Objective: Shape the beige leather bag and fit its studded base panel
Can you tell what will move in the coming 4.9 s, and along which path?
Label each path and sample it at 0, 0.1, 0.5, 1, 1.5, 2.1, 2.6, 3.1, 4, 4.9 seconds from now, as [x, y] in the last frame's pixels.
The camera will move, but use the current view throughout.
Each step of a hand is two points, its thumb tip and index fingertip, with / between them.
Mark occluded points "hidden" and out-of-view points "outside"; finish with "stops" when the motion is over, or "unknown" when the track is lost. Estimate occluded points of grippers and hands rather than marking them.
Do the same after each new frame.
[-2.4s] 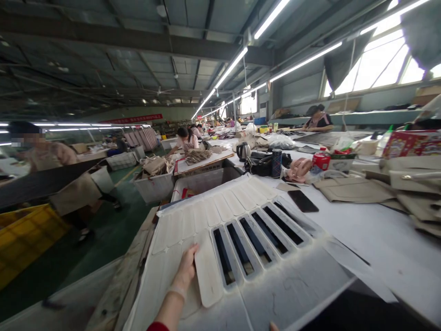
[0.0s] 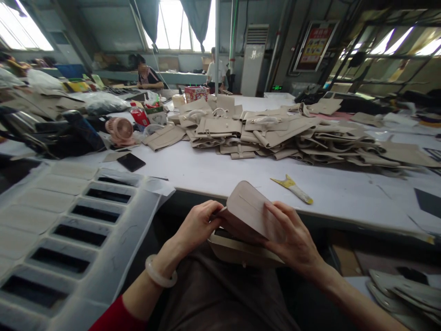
beige leather bag body: [246, 254] [244, 254] [245, 254] [242, 253] [241, 252] [237, 254] [242, 248] [242, 244] [243, 245] [246, 243]
beige rounded base panel: [249, 211] [248, 218] [251, 226] [248, 236] [251, 236] [251, 239] [253, 238] stops
left hand: [219, 218]/[223, 217] [222, 223]/[224, 224] [208, 219]/[209, 211] [204, 223]/[219, 223] [205, 223]/[219, 220] [204, 226]/[214, 219] [220, 217]/[224, 219] [211, 207]/[218, 212] [207, 223]/[217, 223] [211, 223]/[219, 220]
right hand: [265, 232]/[267, 204] [270, 235]/[264, 210] [260, 237]/[248, 215] [256, 246]/[243, 229] [242, 232]/[238, 232] [227, 243]/[216, 239] [226, 240]/[217, 237] [224, 237]/[217, 238] [225, 237]/[216, 228] [221, 236]/[212, 235]

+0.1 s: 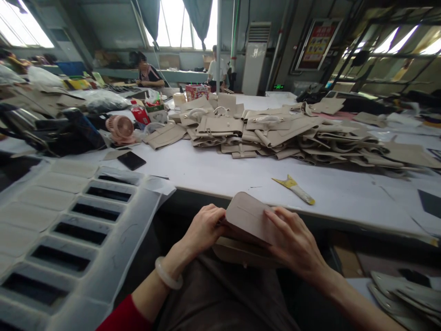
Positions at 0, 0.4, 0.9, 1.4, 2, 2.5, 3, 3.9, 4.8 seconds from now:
beige leather bag body: [246, 256] [246, 255] [243, 254] [242, 253] [239, 255] [243, 250] [244, 245] [244, 246] [248, 244]
beige rounded base panel: [249, 219] [253, 227] [249, 237] [252, 237] [253, 240] [254, 239] stops
left hand: [224, 224]/[225, 225] [210, 219]/[210, 211] [205, 224]/[220, 223] [206, 223]/[220, 220] [204, 227]/[215, 219] [221, 217]/[225, 220] [213, 207]/[219, 212] [208, 223]/[218, 223] [212, 223]/[220, 220]
right hand: [272, 237]/[267, 212] [262, 239]/[250, 216] [258, 247]/[245, 230] [244, 233]/[240, 232] [228, 244]/[217, 240] [228, 241]/[219, 238] [226, 238]/[218, 239] [226, 238]/[217, 228] [222, 237]/[213, 236]

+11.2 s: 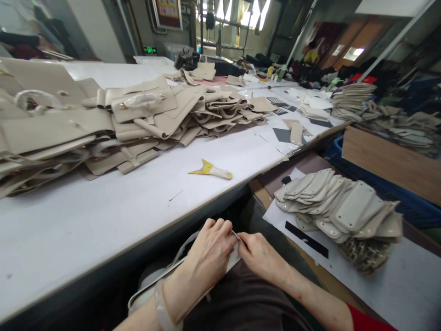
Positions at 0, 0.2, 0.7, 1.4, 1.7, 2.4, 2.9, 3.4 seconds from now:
beige leather bag body: [185, 280] [185, 277] [193, 277] [193, 278] [192, 278] [188, 280] [195, 279] [192, 280]
beige rounded base panel: [189, 280] [190, 280] [198, 280] [198, 281] [197, 281] [193, 281] [200, 281] [197, 283]
left hand: [232, 245]/[232, 249] [228, 242]/[234, 244] [230, 237]/[234, 238] [229, 233]/[237, 237] [227, 242]/[234, 241] [229, 244]/[232, 248] [230, 231]/[235, 234] [227, 233]/[234, 237]
right hand: [238, 240]/[237, 250] [237, 237]/[238, 248] [236, 237]/[238, 251] [240, 242]/[238, 255] [235, 238]/[233, 247] [237, 239]/[238, 253] [239, 234]/[232, 245] [230, 236]/[227, 249]

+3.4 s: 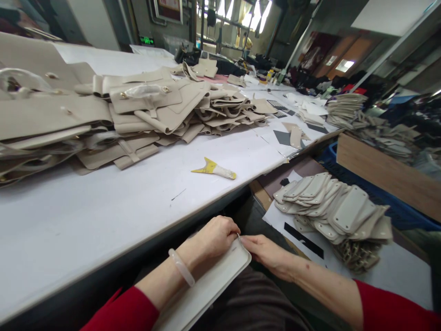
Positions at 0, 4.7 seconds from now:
left hand: [235, 235]/[241, 239] [159, 276]/[159, 281]
right hand: [240, 239]/[235, 252] [183, 281]/[168, 276]

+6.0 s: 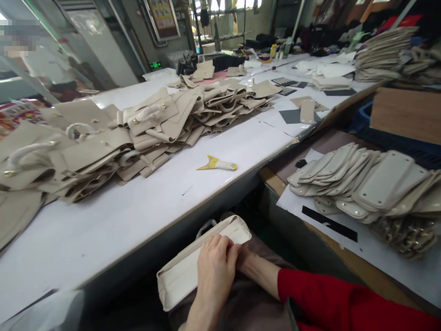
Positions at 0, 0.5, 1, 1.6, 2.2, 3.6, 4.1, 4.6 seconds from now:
beige leather bag body: [200, 253] [200, 249] [204, 252] [203, 253] [199, 254] [205, 278] [208, 271] [201, 272]
left hand: [234, 244]/[233, 253] [235, 242]/[233, 252] [235, 242]/[235, 250] [230, 250]/[231, 256] [212, 268]/[214, 275] unknown

